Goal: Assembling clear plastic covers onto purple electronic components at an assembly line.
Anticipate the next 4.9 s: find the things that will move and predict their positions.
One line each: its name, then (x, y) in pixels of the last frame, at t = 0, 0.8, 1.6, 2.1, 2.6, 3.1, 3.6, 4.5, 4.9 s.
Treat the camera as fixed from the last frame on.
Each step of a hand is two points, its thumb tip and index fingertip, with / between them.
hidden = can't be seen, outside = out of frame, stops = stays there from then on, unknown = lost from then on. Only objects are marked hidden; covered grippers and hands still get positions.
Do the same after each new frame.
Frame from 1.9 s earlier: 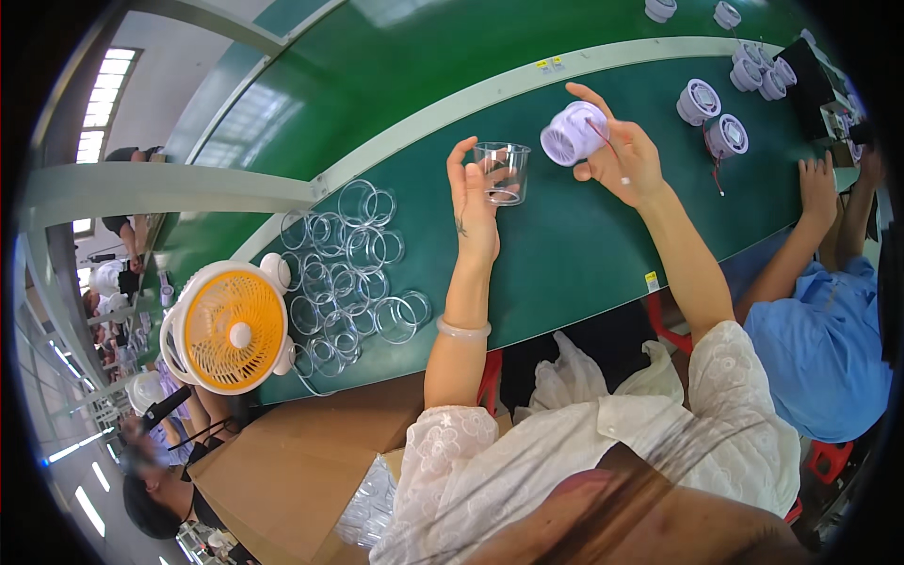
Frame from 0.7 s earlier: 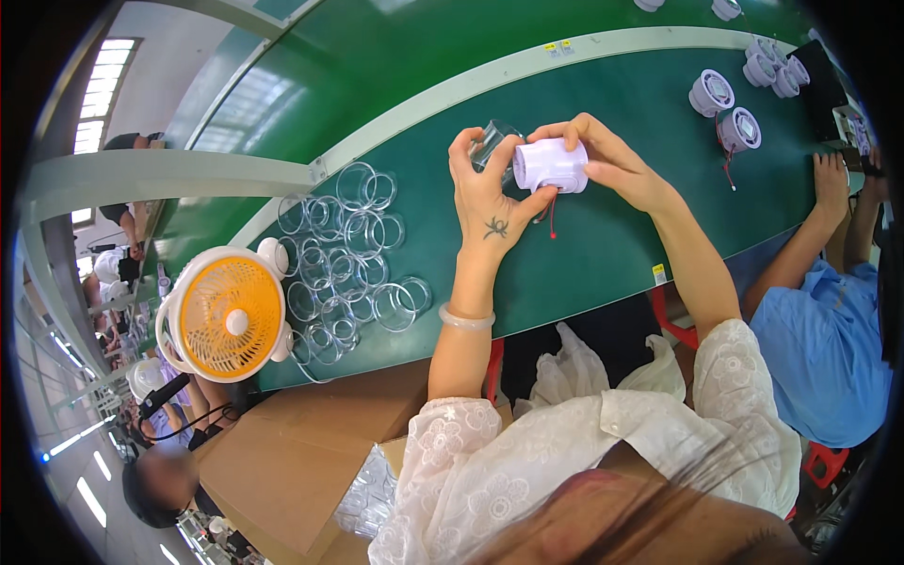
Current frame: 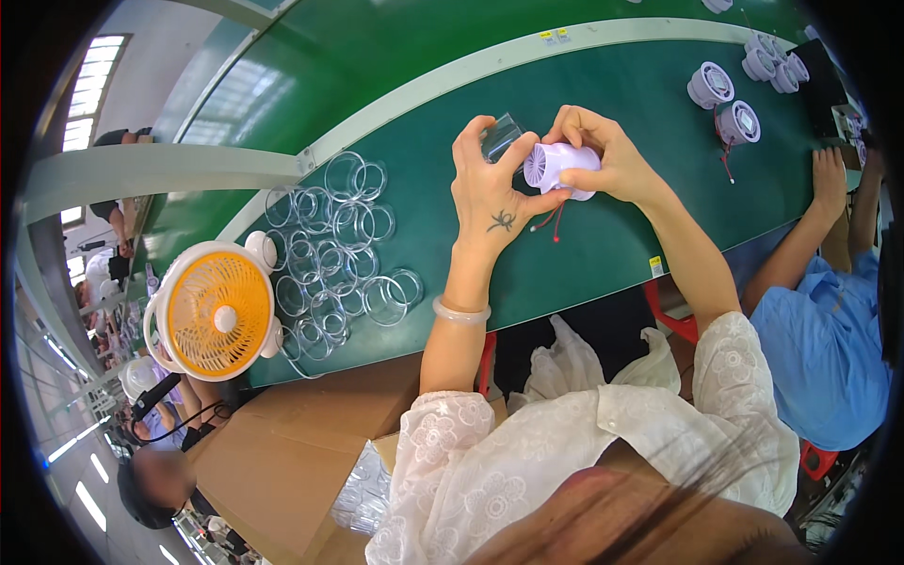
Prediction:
purple cylindrical component with wires: (561, 169) (554, 168) (557, 171) (544, 165) (546, 168) (558, 165) (545, 155) (587, 152) (578, 173)
clear plastic cover: (503, 140) (494, 140) (495, 144) (487, 140) (486, 142) (498, 141) (484, 135) (511, 172) (545, 203)
left hand: (567, 190)/(526, 140) (562, 193)/(520, 142) (567, 194)/(521, 144) (556, 185)/(507, 137) (560, 187)/(510, 140) (570, 185)/(517, 137) (561, 178)/(505, 131) (531, 189)/(499, 169) (585, 230)/(550, 128)
right hand: (565, 176)/(576, 152) (590, 176)/(554, 139) (586, 181)/(560, 151) (577, 139)/(551, 129) (566, 172)/(541, 141) (602, 106)/(542, 137) (573, 172)/(544, 124) (619, 172)/(565, 103) (590, 160)/(555, 129)

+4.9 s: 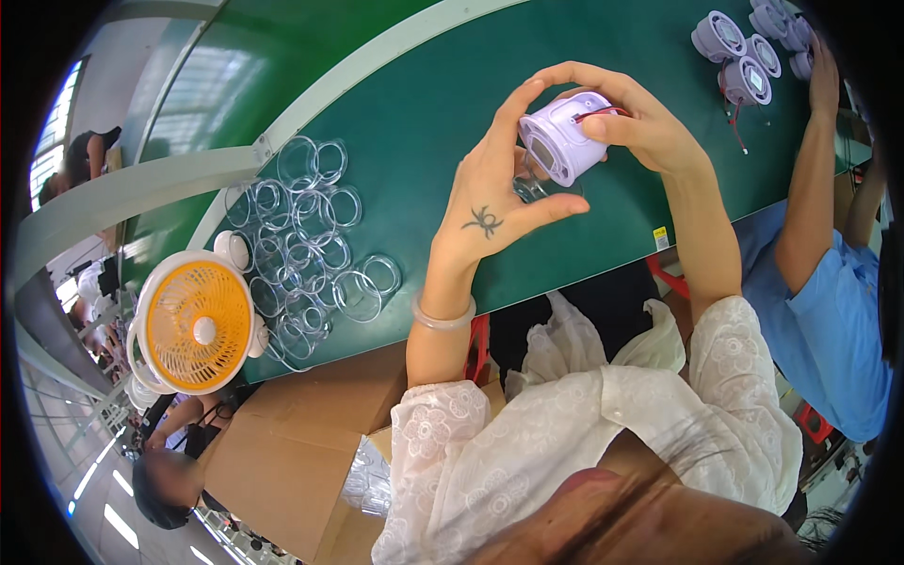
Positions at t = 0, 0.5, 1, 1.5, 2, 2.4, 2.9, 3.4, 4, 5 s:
purple cylindrical component with wires: (568, 137) (549, 125) (555, 132) (552, 128) (557, 124) (552, 126) (518, 125) stops
clear plastic cover: (530, 172) (523, 166) (528, 171) (527, 171) (533, 185) (543, 198) (509, 179) (505, 177) hidden (512, 177)
left hand: (579, 202)/(531, 84) (561, 158)/(506, 100) (573, 167)/(521, 100) (567, 160)/(512, 95) (573, 157)/(518, 95) (570, 158)/(515, 99) (570, 165)/(476, 101) (563, 160)/(470, 103) unknown
right hand: (582, 121)/(537, 85) (579, 136)/(530, 89) (577, 146)/(530, 94) (581, 131)/(532, 85) (570, 143)/(534, 83) (588, 133)/(524, 85) (551, 157)/(551, 133) (550, 150)/(544, 125) (546, 152)/(551, 126) (560, 151)/(559, 106)

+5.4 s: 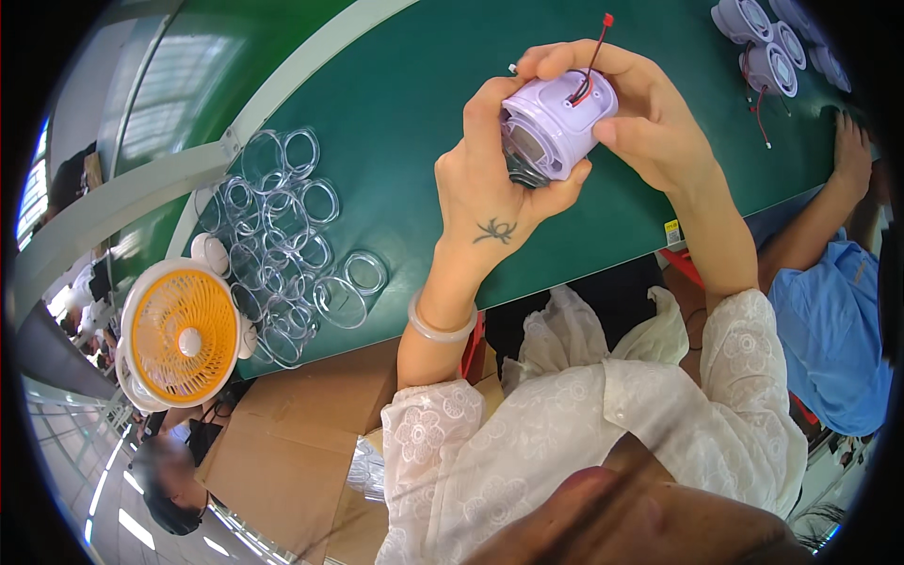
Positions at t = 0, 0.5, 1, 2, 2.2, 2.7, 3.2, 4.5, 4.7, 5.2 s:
purple cylindrical component with wires: (740, 20) (740, 20) (740, 20) (740, 20) (740, 20) (740, 20) (740, 20) (733, 25) outside (635, 48)
clear plastic cover: (525, 171) (529, 176) (532, 176) (558, 201) (546, 172) (537, 170) (536, 139) (535, 104) (526, 98) (480, 93)
left hand: (585, 162)/(512, 78) (582, 161)/(521, 84) (584, 161)/(523, 83) (576, 170)/(527, 73) (579, 153)/(503, 50) (565, 144)/(495, 56) (552, 115)/(496, 42) (563, 132)/(501, 55) (540, 117)/(482, 58) (532, 118)/(435, 81)
right hand: (605, 135)/(543, 68) (595, 145)/(576, 86) (597, 144)/(582, 86) (613, 154)/(584, 85) (593, 131)/(559, 58) (582, 166)/(534, 81) unknown

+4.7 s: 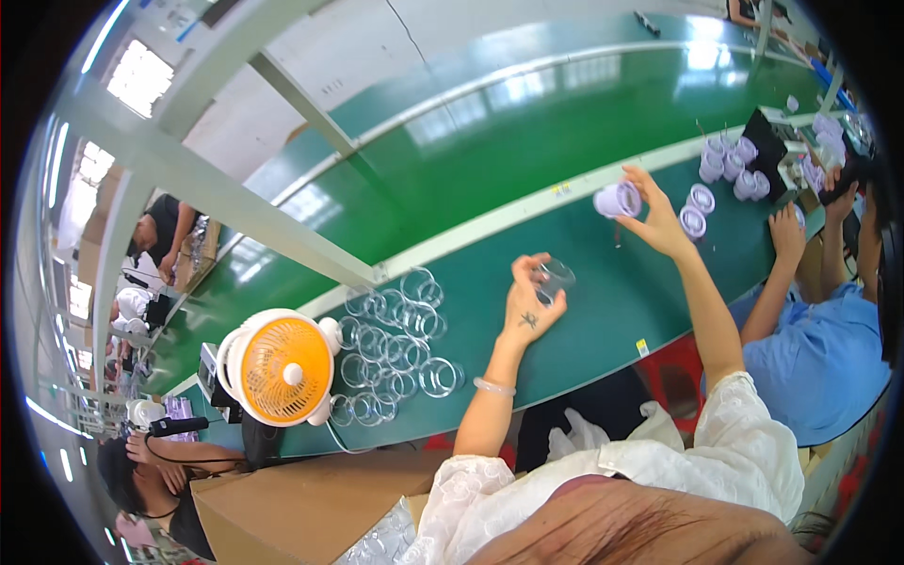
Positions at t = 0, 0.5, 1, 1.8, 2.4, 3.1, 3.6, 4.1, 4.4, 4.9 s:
purple cylindrical component with wires: (617, 201) (593, 239) (596, 251) (577, 259) (585, 236) (561, 261) (568, 267) (580, 288) (584, 288) (584, 278)
clear plastic cover: (552, 281) (531, 275) (541, 279) (541, 276) (540, 272) (535, 266) (555, 282) (576, 292) (582, 292) (581, 283)
left hand: (560, 292)/(532, 258) (555, 288)/(510, 267) (557, 294)/(533, 280) (561, 296)/(542, 268) (555, 288)/(537, 260) (552, 277)/(538, 279) (520, 266)/(532, 277) (589, 316)/(564, 276) (591, 318)/(564, 278) (591, 309)/(551, 263)
right hand: (622, 220)/(625, 172) (587, 267)/(603, 216) (625, 237)/(585, 219) (591, 287)/(591, 254) (599, 221)/(571, 250) (566, 274)/(563, 243) (572, 267)/(560, 242) (594, 250)/(566, 264) (615, 235)/(562, 254) (614, 235)/(567, 256)

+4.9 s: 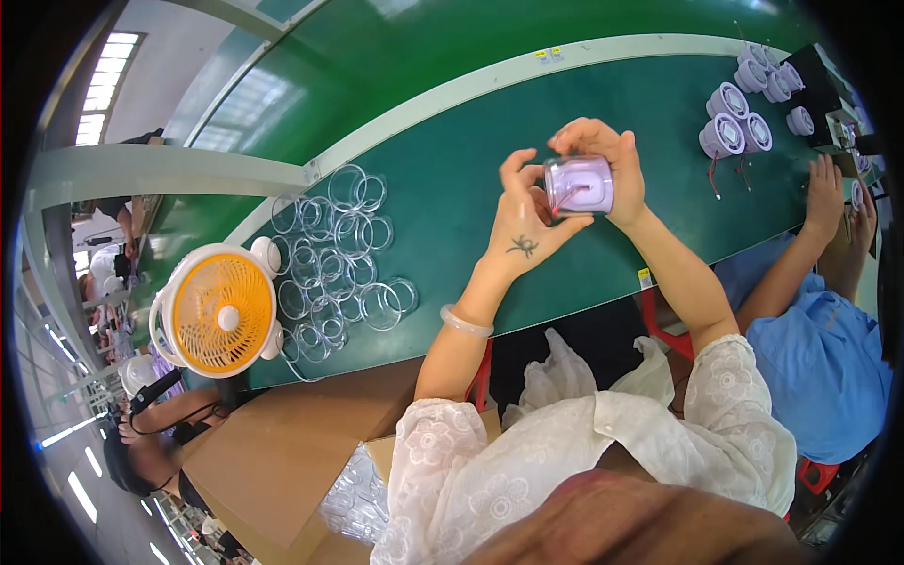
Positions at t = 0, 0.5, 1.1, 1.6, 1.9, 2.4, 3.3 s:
purple cylindrical component with wires: (581, 185) (574, 197) (571, 187) (585, 158) (530, 174) (494, 150) (550, 164)
clear plastic cover: (575, 186) (572, 199) (568, 187) (603, 164) (576, 190) (592, 92) (532, 122)
left hand: (586, 221)/(536, 154) (592, 235)/(552, 165) (584, 213)/(556, 153) (462, 157)/(517, 125) (465, 145)/(530, 132) (478, 159)/(503, 134) (509, 186)/(491, 134)
right hand: (630, 131)/(558, 148) (604, 136)/(556, 161) (614, 193)/(555, 146) (548, 185)/(573, 128) (537, 221)/(583, 149) (588, 120)/(606, 73) (546, 189)/(541, 124)

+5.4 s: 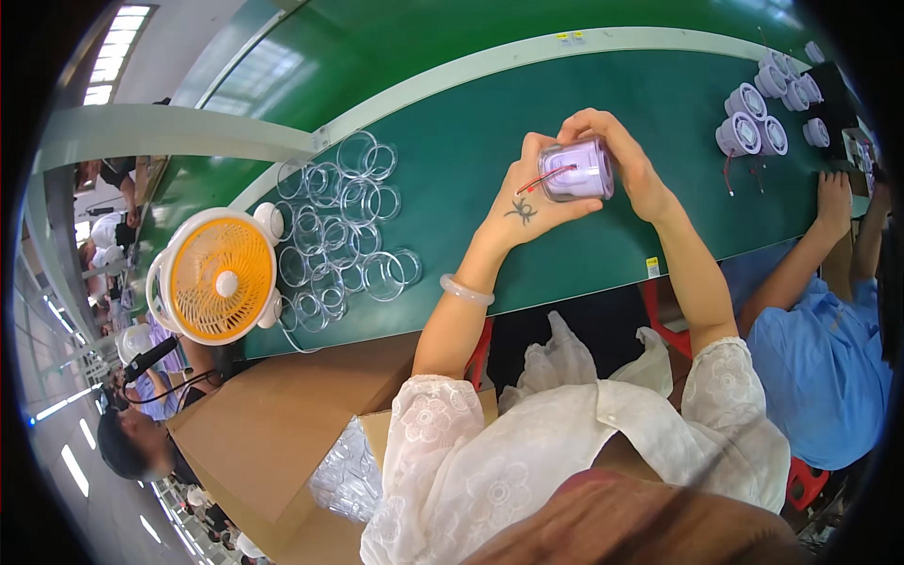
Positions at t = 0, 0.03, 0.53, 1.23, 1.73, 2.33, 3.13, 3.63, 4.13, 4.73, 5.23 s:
purple cylindrical component with wires: (578, 169) (582, 173) (600, 193) (581, 148) (603, 178) (601, 184) (551, 130) (579, 124) (557, 85) stops
purple cylindrical component with wires: (737, 136) (737, 136) (737, 136) (737, 136) (737, 136) (737, 136) (737, 136) (737, 136) (737, 136) (739, 137) (641, 129)
clear plastic cover: (572, 171) (576, 174) (596, 193) (576, 146) (598, 179) (597, 185) (545, 130) (503, 126) (483, 118) (431, 128) (431, 128)
clear plastic cover: (366, 158) (366, 158) (366, 158) (366, 158) (366, 158) (366, 158) (366, 158) (366, 158) (366, 158) (366, 158) (339, 145)
left hand: (603, 209)/(561, 144) (602, 210)/(562, 154) (610, 226)/(577, 164) (571, 164)/(551, 126) (617, 229)/(580, 129) (615, 224)/(574, 162) (560, 143)/(520, 115) (498, 121)/(476, 102) (510, 130)/(460, 105) (429, 153)/(381, 140) (369, 161)/(350, 154)
right hand: (627, 160)/(573, 137) (631, 149)/(573, 138) (662, 182)/(578, 130) (604, 159)/(588, 115) (645, 112)/(601, 93) (654, 131)/(565, 114) (566, 132)/(559, 104) (573, 127)/(574, 88) (544, 106)/(546, 46) (747, 152)/(731, 105) (622, 150)/(646, 73)

